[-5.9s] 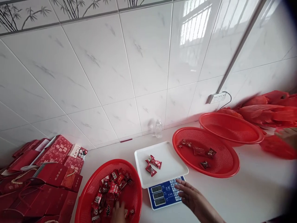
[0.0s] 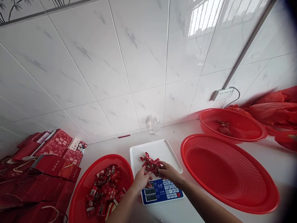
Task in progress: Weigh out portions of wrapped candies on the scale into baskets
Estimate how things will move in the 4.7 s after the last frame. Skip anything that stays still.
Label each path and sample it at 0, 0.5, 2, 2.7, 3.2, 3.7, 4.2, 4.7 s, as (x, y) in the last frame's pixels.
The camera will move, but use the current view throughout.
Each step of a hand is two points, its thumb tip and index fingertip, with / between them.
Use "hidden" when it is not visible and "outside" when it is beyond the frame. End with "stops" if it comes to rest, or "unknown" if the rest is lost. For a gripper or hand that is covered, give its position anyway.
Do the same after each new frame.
handful of red wrapped candies: (148, 161) (148, 161) (148, 161) (148, 161) (148, 161) (148, 161) (146, 158) (171, 163)
dark red wrapped candy: (157, 172) (179, 190) (167, 204) (172, 203) (169, 202) (145, 194) (127, 193) (124, 186)
left hand: (150, 169)/(148, 164) (128, 177)/(129, 179) (113, 189)/(114, 184) (124, 171)/(126, 173) (145, 168)/(145, 165) (147, 188)/(147, 180) (131, 189)/(131, 185) (128, 183)/(126, 177)
right hand: (157, 170)/(155, 162) (179, 180)/(178, 185) (166, 197)/(164, 195) (171, 196)/(168, 194) (169, 195)/(166, 193) (153, 179)/(151, 178) (144, 163)/(142, 160) (176, 148)/(176, 148)

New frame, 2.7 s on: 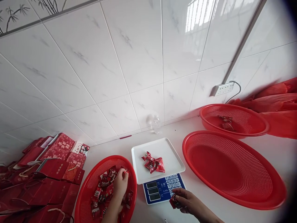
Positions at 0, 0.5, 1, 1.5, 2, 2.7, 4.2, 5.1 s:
handful of red wrapped candies: (150, 162) (150, 162) (150, 162) (148, 158) (172, 161) (220, 168) stops
dark red wrapped candy: (175, 202) (172, 201) (148, 194) (130, 193) (127, 187) (121, 195) hidden hidden
handful of red wrapped candies: hidden hidden hidden hidden hidden hidden (116, 176) (127, 165)
left hand: (127, 172)/(128, 173) (147, 168)/(147, 165) (149, 188)/(149, 180) (133, 190)/(133, 185) (131, 184)/(129, 178) (125, 191)/(124, 186) (125, 184)/(116, 172) (129, 169)/(127, 165)
right hand: (174, 195)/(171, 193) (171, 195)/(169, 192) (155, 179)/(153, 178) (146, 163)/(144, 160) (178, 146)/(177, 147) (145, 160)/(141, 154) (180, 170)/(179, 164) (174, 174)/(170, 170)

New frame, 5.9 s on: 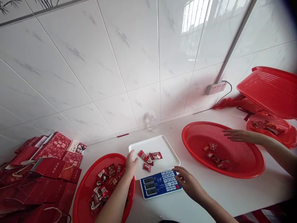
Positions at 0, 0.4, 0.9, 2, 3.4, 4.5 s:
handful of red wrapped candies: (149, 159) (149, 159) (149, 159) (149, 159) (147, 162) (199, 150)
few red candy packets: hidden hidden (119, 190) (143, 156) (140, 157) (140, 157)
left hand: (138, 156)/(135, 150) (125, 188)/(120, 180) (123, 194)/(120, 189) (141, 160)/(141, 153) (136, 196)/(129, 180) (135, 196)/(129, 179)
right hand: (175, 175)/(171, 172) (173, 177)/(169, 174) (172, 178)/(168, 174) (175, 180)/(171, 177) (144, 165)/(143, 157) (194, 149)/(196, 143)

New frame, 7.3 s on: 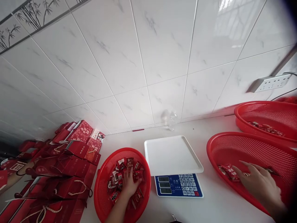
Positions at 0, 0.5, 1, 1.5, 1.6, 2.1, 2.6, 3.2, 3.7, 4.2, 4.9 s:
red and gold snack packet: (124, 199) (124, 199) (125, 189) (139, 163) (150, 159) (180, 163) (177, 157) stops
pair of small red candies: hidden (128, 175) (124, 185) (139, 160) (151, 155) (166, 154) stops
left hand: (140, 179)/(132, 168) (128, 180)/(130, 172) (130, 191)/(128, 180) (141, 162)/(139, 155) (153, 159)/(151, 151) (166, 162)/(166, 154) (131, 168)/(131, 164) (140, 179)/(138, 169) (143, 178)/(139, 166) (142, 173)/(139, 170) (145, 185)/(142, 167)
right hand: (235, 165)/(239, 162) (211, 160)/(211, 157) (202, 162)/(201, 157) (200, 165)/(198, 162) (198, 166)/(195, 162) (184, 177)/(177, 168) (179, 168)/(173, 161) (183, 173)/(178, 168) (184, 176)/(179, 171) (183, 176)/(178, 171) (184, 179)/(179, 174)

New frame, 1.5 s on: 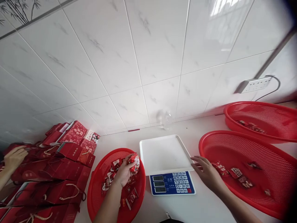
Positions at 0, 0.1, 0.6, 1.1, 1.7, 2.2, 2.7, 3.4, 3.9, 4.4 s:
red and gold snack packet: (134, 164) (145, 158) (174, 162) (171, 156) stops
pair of small red candies: (134, 160) (145, 154) (160, 153) stops
small bunch of red candies: hidden hidden hidden hidden hidden (131, 171) (133, 171) (133, 172) (127, 172) (149, 152)
left hand: (136, 162)/(134, 155) (148, 159)/(146, 151) (161, 161)/(161, 154) (126, 168)/(126, 164) (136, 179)/(133, 169) (138, 178)/(134, 166) (137, 173)/(135, 170) (140, 184)/(137, 167) (129, 174)/(130, 170) (153, 152)/(152, 150)
right hand: (193, 163)/(191, 160) (190, 164)/(187, 161) (177, 175)/(171, 166) (173, 167)/(167, 160) (176, 171)/(172, 167) (177, 174)/(173, 170) (177, 174)/(172, 169) (178, 177)/(172, 173) (179, 178)/(173, 173) (179, 179)/(173, 173)

